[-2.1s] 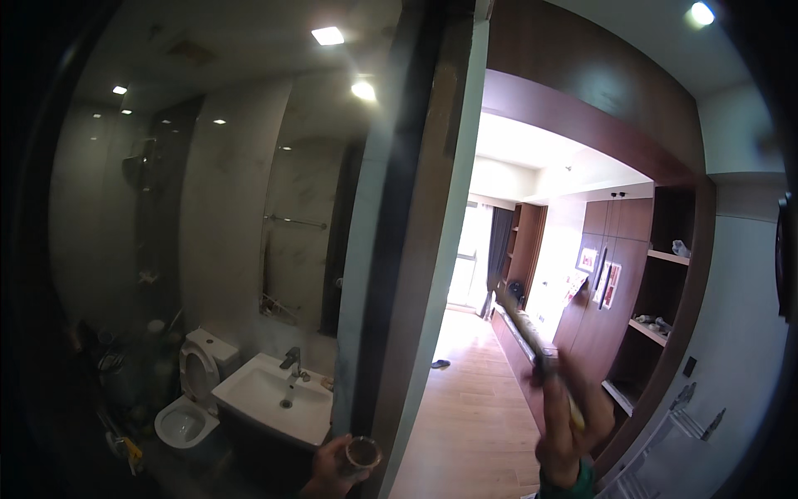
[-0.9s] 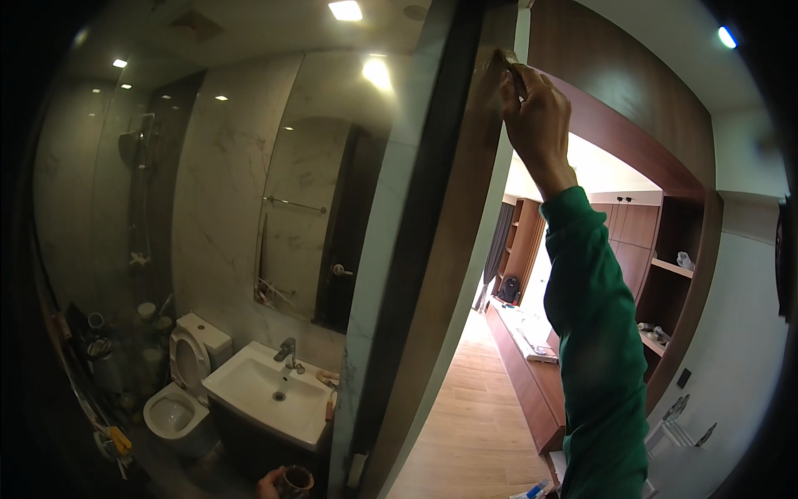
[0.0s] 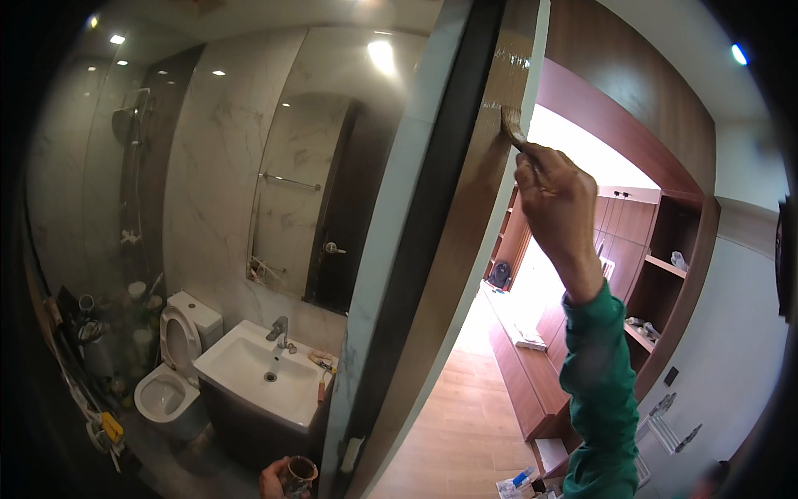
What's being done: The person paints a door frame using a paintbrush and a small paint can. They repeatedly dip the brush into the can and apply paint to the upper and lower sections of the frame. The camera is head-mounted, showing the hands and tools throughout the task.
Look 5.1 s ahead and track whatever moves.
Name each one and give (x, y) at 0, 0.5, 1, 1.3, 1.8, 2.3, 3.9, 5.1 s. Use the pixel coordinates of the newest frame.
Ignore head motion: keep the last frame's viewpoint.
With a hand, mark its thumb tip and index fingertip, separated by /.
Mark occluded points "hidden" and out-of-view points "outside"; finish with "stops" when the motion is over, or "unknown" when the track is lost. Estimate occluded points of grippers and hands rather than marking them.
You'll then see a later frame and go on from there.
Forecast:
yellow-handled paintbrush: (519, 140) (553, 108) (555, 34) (567, 39) (546, 45) (534, 126) (565, 24) (517, 103)
right hand: (524, 157)/(527, 143) (577, 67)/(575, 77) (568, 17)/(566, 24) (574, 34)/(572, 37) (554, 43)/(555, 45) (548, 124)/(546, 127) (569, 17)/(567, 19) (525, 103)/(532, 104)

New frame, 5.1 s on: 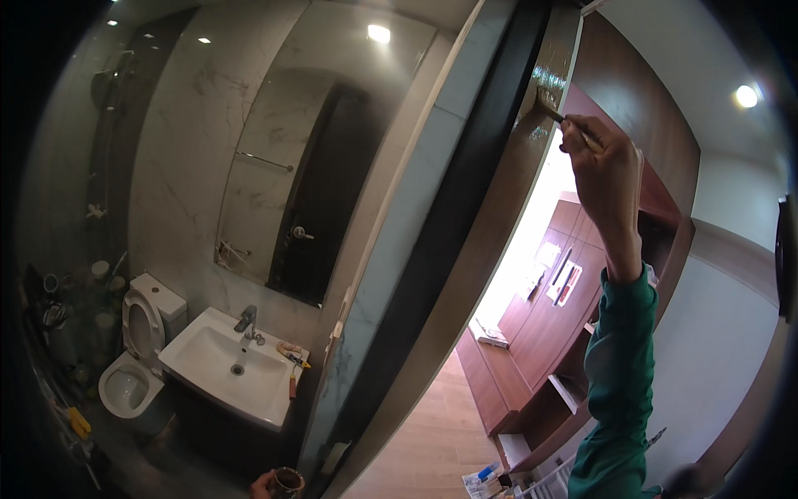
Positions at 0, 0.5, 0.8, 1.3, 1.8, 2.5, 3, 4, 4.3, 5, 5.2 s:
yellow-handled paintbrush: (557, 117) (606, 92) (577, 49) (565, 54) (564, 66) (552, 111) (535, 169) (570, 50) (566, 77) (527, 217) (595, 185)
right hand: (569, 121)/(569, 121) (618, 114)/(611, 103) (584, 56)/(586, 49) (565, 58)/(568, 55) (564, 69)/(567, 68) (558, 117)/(560, 111) (541, 180)/(543, 167) (575, 52)/(579, 51) (571, 78)/(571, 78) (535, 231)/(539, 215) (600, 194)/(599, 174)

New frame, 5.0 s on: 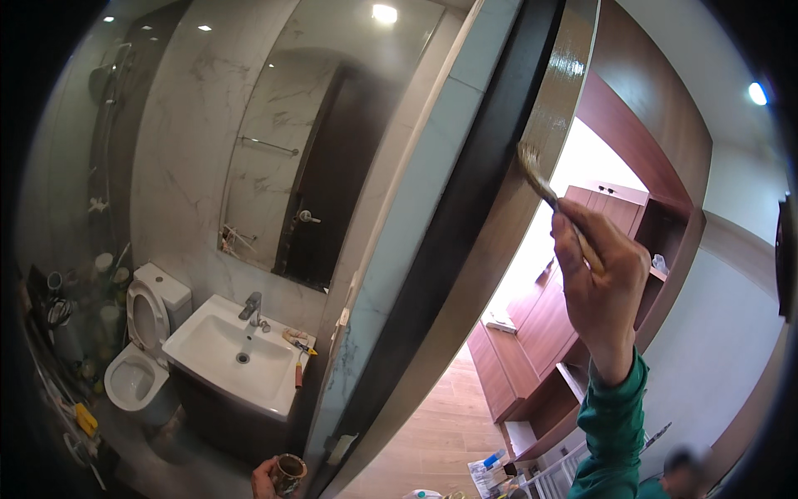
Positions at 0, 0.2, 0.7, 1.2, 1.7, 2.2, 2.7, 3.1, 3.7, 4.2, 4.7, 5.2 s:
yellow-handled paintbrush: (554, 201) (627, 169) (604, 36) (583, 130) (577, 351) (488, 495) outside outside outside outside outside (490, 497)
small paint can: (288, 473) (291, 470) (289, 466) (285, 469) (302, 479) (374, 497) outside outside outside outside (404, 498) (373, 452)
left hand: (273, 455)/(291, 459) (278, 453)/(295, 455) (276, 451)/(293, 454) (274, 453)/(290, 456) (279, 456)/(304, 467) (350, 467)/(366, 482) (403, 488)/outside (404, 498)/outside (391, 485)/(403, 494) (405, 482)/(416, 492) (393, 472)/(407, 481) (356, 428)/(380, 437)
right hand: (564, 217)/(566, 200) (634, 179)/(631, 158) (615, 44)/(613, 42) (595, 153)/(598, 141) (581, 379)/(583, 358) (522, 484)/(505, 486) outside outside outside outside outside outside/(509, 498)

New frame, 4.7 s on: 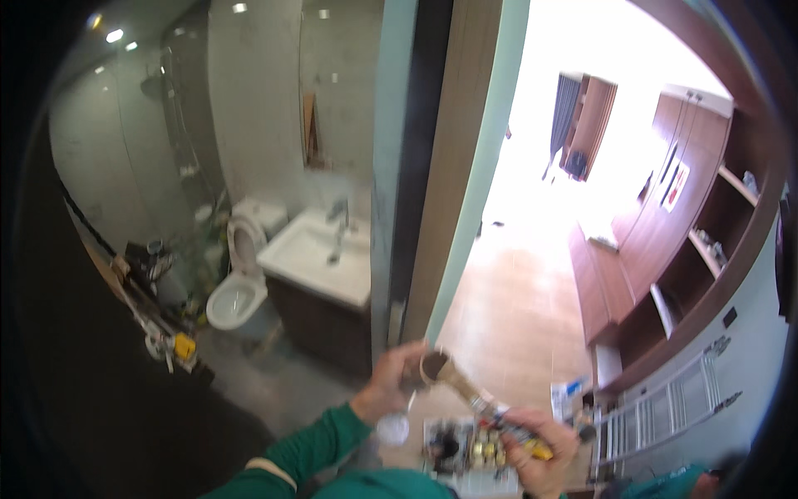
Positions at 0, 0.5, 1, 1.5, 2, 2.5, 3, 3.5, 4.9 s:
yellow-handled paintbrush: (489, 410) (483, 364) hidden hidden hidden hidden hidden hidden hidden
small paint can: (426, 371) (402, 310) hidden hidden hidden hidden hidden hidden hidden
left hand: (421, 338)/(434, 351) (389, 283)/(410, 293) (334, 308)/(348, 314) (321, 322)/(333, 325) (324, 313)/(336, 317) stops
right hand: (505, 436)/(510, 417) (508, 395)/(506, 376) unknown

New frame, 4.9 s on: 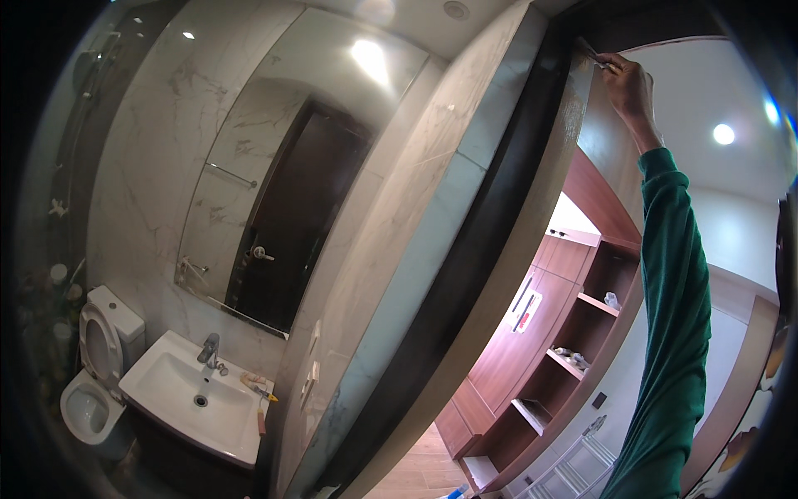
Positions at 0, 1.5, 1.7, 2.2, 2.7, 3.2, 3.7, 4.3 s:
yellow-handled paintbrush: (598, 60) (633, 94) (626, 86) (598, 61) (592, 67) (588, 92) (585, 126) (596, 67)
right hand: (604, 64)/(599, 51) (655, 93)/(647, 89) (658, 80)/(648, 81) (605, 62)/(606, 64) (598, 75)/(599, 76) (596, 94)/(596, 95) (599, 133)/(598, 128) (603, 73)/(604, 74)

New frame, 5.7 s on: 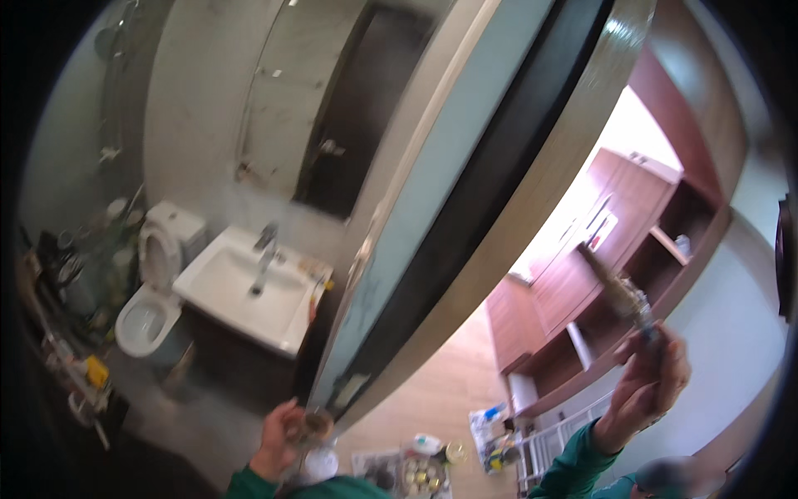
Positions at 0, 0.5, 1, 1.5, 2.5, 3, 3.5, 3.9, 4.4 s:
yellow-handled paintbrush: (637, 312) (479, 433) (470, 445) (491, 448) (602, 386) (697, 277) (710, 118) hidden hidden
small paint can: (312, 428) (388, 426) (410, 442) (410, 427) (360, 406) (281, 423) (299, 405) (293, 400) (280, 385)
left hand: (286, 401)/(311, 412) (375, 395)/(387, 409) (398, 408)/(409, 422) (398, 400)/(412, 412) (342, 374)/(374, 390) (255, 427)/(283, 411) (279, 424)/(294, 392) (276, 424)/(293, 394) (264, 413)/(278, 386)
right hand: (679, 356)/(654, 324) (512, 416)/(494, 421) (481, 439)/(472, 439) (516, 448)/(501, 442) (609, 417)/(607, 390) (695, 315)/(702, 286) (701, 130)/(715, 118) unknown

